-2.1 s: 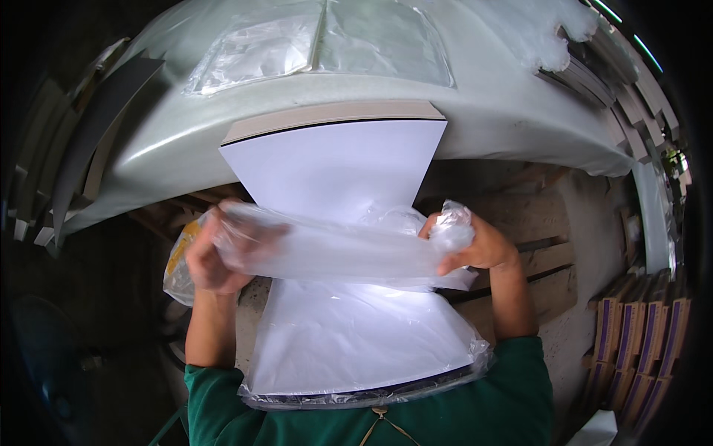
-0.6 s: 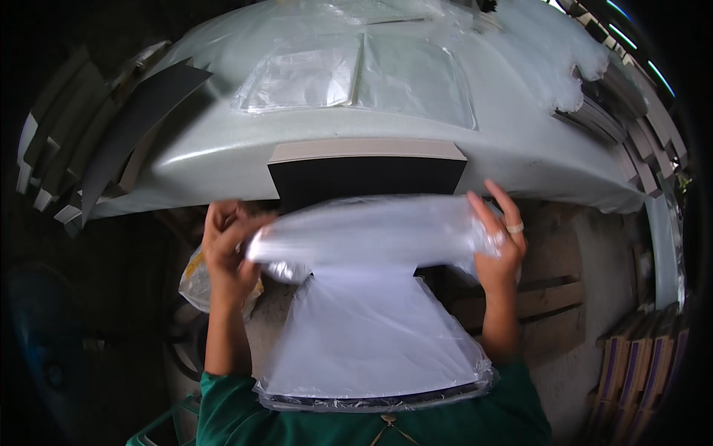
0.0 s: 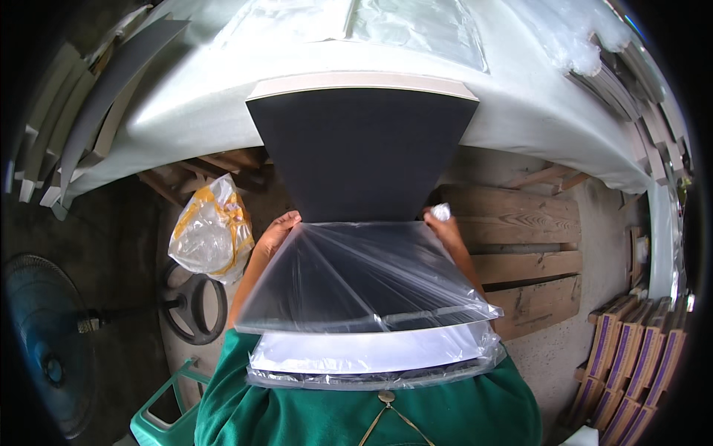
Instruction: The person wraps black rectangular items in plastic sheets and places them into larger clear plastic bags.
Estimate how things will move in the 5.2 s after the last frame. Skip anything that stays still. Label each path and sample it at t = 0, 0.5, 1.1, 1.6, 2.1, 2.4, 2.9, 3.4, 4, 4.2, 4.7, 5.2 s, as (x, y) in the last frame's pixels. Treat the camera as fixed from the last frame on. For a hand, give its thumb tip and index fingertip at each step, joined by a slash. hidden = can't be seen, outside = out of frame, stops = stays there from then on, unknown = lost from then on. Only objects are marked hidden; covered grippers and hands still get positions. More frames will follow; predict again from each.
bunch of clear plastic bags: (441, 213) (449, 197) (397, 195) (397, 203) (393, 204) (395, 205) (428, 211) (484, 190) (466, 209) (466, 190) (472, 243) (471, 206)
black and white board: (365, 279) (372, 316) stops
black and white board: (362, 154) (362, 154) (362, 154) (362, 154) (362, 154) (362, 154) (362, 154) (362, 154) (362, 154) (361, 168) (369, 249) (368, 279)
clear plastic bag: (365, 281) (372, 316) stops
clear plastic bag: hidden hidden hidden hidden hidden hidden (362, 218) (409, 232) (354, 202) (373, 126) (364, 252) (366, 282)
left hand: (299, 220)/(299, 220) (408, 243)/(402, 230) (351, 181)/(351, 187) (355, 199)/(352, 194) (350, 194)/(352, 194) (347, 192)/(349, 202) (344, 218)/(352, 227) (308, 252)/(324, 241) (201, 223)/(239, 181) (249, 155)/(267, 112) (291, 232)/(296, 229) (306, 227)/(306, 227)
right hand: (432, 212)/(430, 208) (469, 166)/(398, 135) (395, 183)/(390, 170) (395, 190)/(389, 178) (392, 194)/(387, 184) (396, 192)/(389, 180) (422, 214)/(432, 207) (484, 192)/(465, 195) (463, 176)/(475, 175) (498, 133)/(503, 99) (474, 239)/(466, 229) (483, 173)/(468, 161)

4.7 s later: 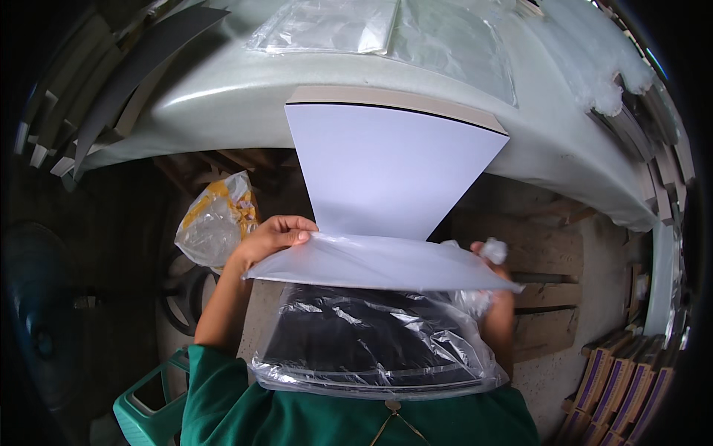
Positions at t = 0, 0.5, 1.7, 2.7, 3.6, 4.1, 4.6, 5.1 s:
bunch of clear plastic bags: (481, 268) (485, 231) (427, 227) (426, 231) (444, 260) (491, 229) (519, 254) (440, 244)
black and white board: (379, 263) (376, 292) (392, 327) (392, 327) (392, 327) (392, 327) (392, 327) hidden
black and white board: (384, 169) (384, 169) (384, 169) (384, 169) (384, 169) (384, 169) (400, 267) (371, 307)
clear plastic bag: (379, 265) (376, 295) (392, 327) (392, 327) (392, 327) (392, 327) (392, 327) hidden
clear plastic bag: hidden hidden hidden hidden (367, 249) (371, 235) (396, 277) (372, 307)
left hand: (308, 236)/(313, 235) (324, 233)/(323, 233) (388, 232)/(386, 218) (375, 200)/(375, 208) (307, 180)/(324, 186) (270, 248)/(286, 218) (289, 243)/(293, 238) (296, 224)/(306, 226)
right hand: (484, 263)/(477, 254) (501, 201)/(487, 187) (423, 213)/(421, 202) (426, 221)/(417, 212) (434, 294)/(430, 280) (486, 206)/(496, 201) (519, 264)/(517, 260) (429, 249)/(424, 243)

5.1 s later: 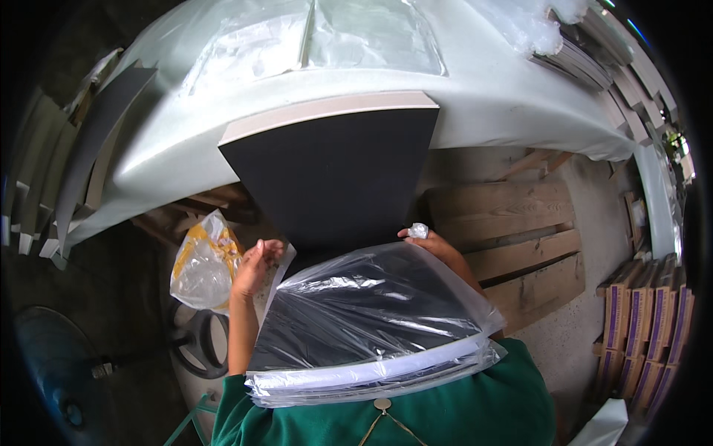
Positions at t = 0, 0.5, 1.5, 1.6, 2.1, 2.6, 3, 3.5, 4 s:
bunch of clear plastic bags: (418, 232) (426, 230) (364, 213) (360, 206) (360, 216) (365, 229) (379, 229) (427, 226) (467, 230)
black and white board: (365, 310) (359, 313) (363, 330) stops
clear plastic bag: (365, 310) (359, 316) (363, 330) stops
clear plastic bag: hidden hidden hidden hidden hidden hidden (349, 232) (329, 226) (382, 258)
left hand: (271, 250)/(282, 249) (289, 256)/(287, 256) (339, 221)/(336, 219) (324, 218)/(323, 221) (319, 209)/(320, 213) (318, 202)/(323, 201) (324, 211)/(329, 215) (225, 203)/(241, 207) (289, 270)/(303, 269)
right hand: (408, 239)/(402, 234) (413, 235)/(408, 229) (357, 204)/(355, 200) (360, 196)/(358, 191) (351, 205)/(346, 194) (366, 211)/(361, 200) (372, 222)/(380, 215) (422, 214)/(414, 207) (462, 242)/(427, 195)

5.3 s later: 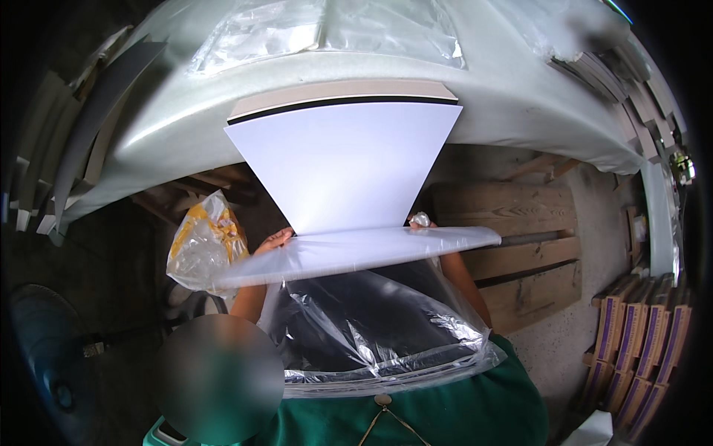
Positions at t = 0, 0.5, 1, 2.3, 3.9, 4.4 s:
bunch of clear plastic bags: (420, 221) (450, 183) (369, 185) (385, 204) (480, 220) (433, 196)
black and white board: (362, 254) (368, 308) (368, 308) (368, 308) (368, 308) hidden
black and white board: (348, 165) (348, 165) (348, 165) (348, 165) (372, 265) (369, 280)
clear plastic bag: (362, 254) (368, 308) (368, 308) (368, 308) (368, 308) hidden
clear plastic bag: hidden hidden hidden (333, 216) (367, 271) (368, 280)
left hand: (287, 231)/(294, 228) (379, 266)/(391, 181) (343, 188)/(340, 187) (312, 211)/(320, 226) (256, 257)/(256, 250) (285, 234)/(284, 232)
right hand: (412, 227)/(408, 223) (480, 135)/(398, 121) (376, 182)/(364, 168) (394, 202)/(389, 185) (494, 245)/(489, 223) (426, 201)/(425, 201)

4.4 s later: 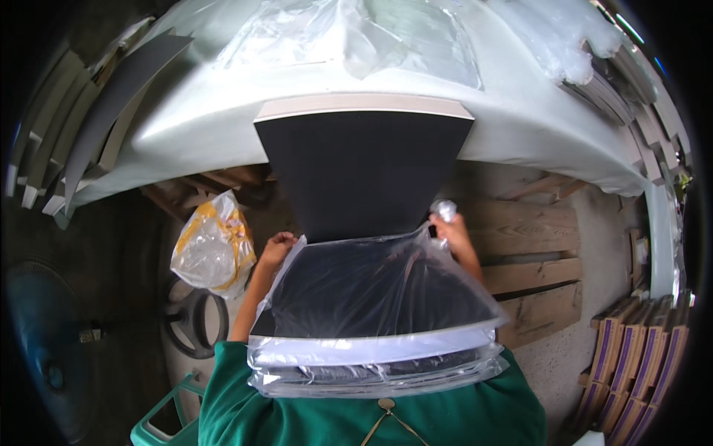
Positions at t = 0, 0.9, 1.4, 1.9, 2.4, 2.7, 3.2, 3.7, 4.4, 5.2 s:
bunch of clear plastic bags: (444, 212) (393, 201) (390, 196) (395, 205) (398, 209) (440, 204) (454, 208) (433, 242) (464, 194) (501, 235)
black and white board: (373, 290) (381, 322) stops
black and white board: (365, 173) (365, 173) (365, 173) (365, 173) (365, 173) (365, 173) (365, 173) (365, 173) (364, 186) (388, 240)
clear plastic bag: (373, 290) (381, 322) stops
clear plastic bag: hidden hidden hidden hidden (365, 207) (399, 262) (374, 256) (349, 232) (362, 184) (383, 266)
left hand: (294, 237)/(293, 235) (379, 221)/(355, 227) (349, 187)/(349, 204) (348, 191)/(346, 192) (342, 182)/(344, 188) (364, 284)/(362, 277) (289, 260)/(315, 257) (248, 194)/(269, 188) (256, 179)/(257, 144) (272, 267)/(275, 259)
right hand: (437, 217)/(436, 217) (398, 201)/(382, 195) (385, 193)/(372, 176) (398, 194)/(381, 182) (403, 207)/(394, 191) (442, 202)/(437, 198) (448, 229)/(432, 225) (451, 244)/(428, 228) (480, 167)/(476, 143) (494, 240)/(502, 229)

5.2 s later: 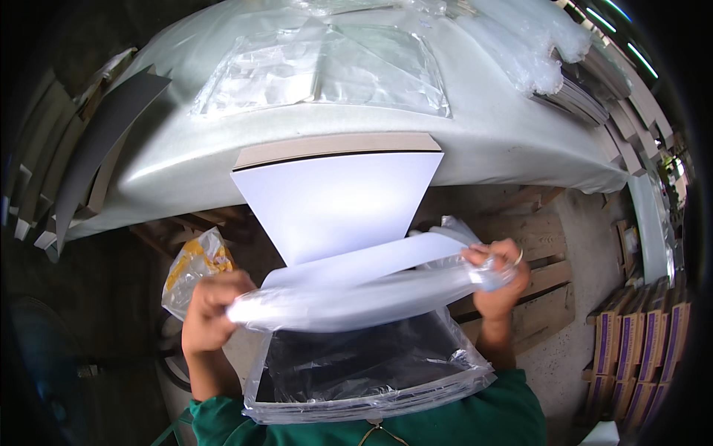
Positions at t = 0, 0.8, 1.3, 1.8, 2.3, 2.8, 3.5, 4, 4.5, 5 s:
bunch of clear plastic bags: (474, 254) (437, 240) (354, 229) (362, 234) (368, 245) (365, 240) (414, 245) (405, 243) (432, 228) (435, 240)
black and white board: (362, 273) (357, 324) (353, 344) stops
clear plastic bag: (359, 299) (357, 324) (353, 344) stops
clear plastic bag: hidden hidden hidden hidden (333, 242) (337, 246) (375, 292) (355, 278) (346, 270) (321, 264)
left hand: (255, 307)/(257, 300) (297, 271)/(293, 266) (325, 233)/(325, 235) (335, 242)/(330, 241) (293, 221)/(304, 226) (322, 238)/(324, 238) (348, 308)/(343, 318) (329, 308)/(332, 304) (252, 266)/(269, 260) (213, 302)/(238, 278)
right hand: (467, 260)/(473, 248) (438, 222)/(405, 216) (360, 225)/(346, 210) (356, 219)/(350, 214) (370, 243)/(358, 226) (371, 219)/(360, 212) (437, 205)/(421, 220) (395, 247)/(383, 247) (438, 224)/(414, 234) (431, 229)/(439, 223)

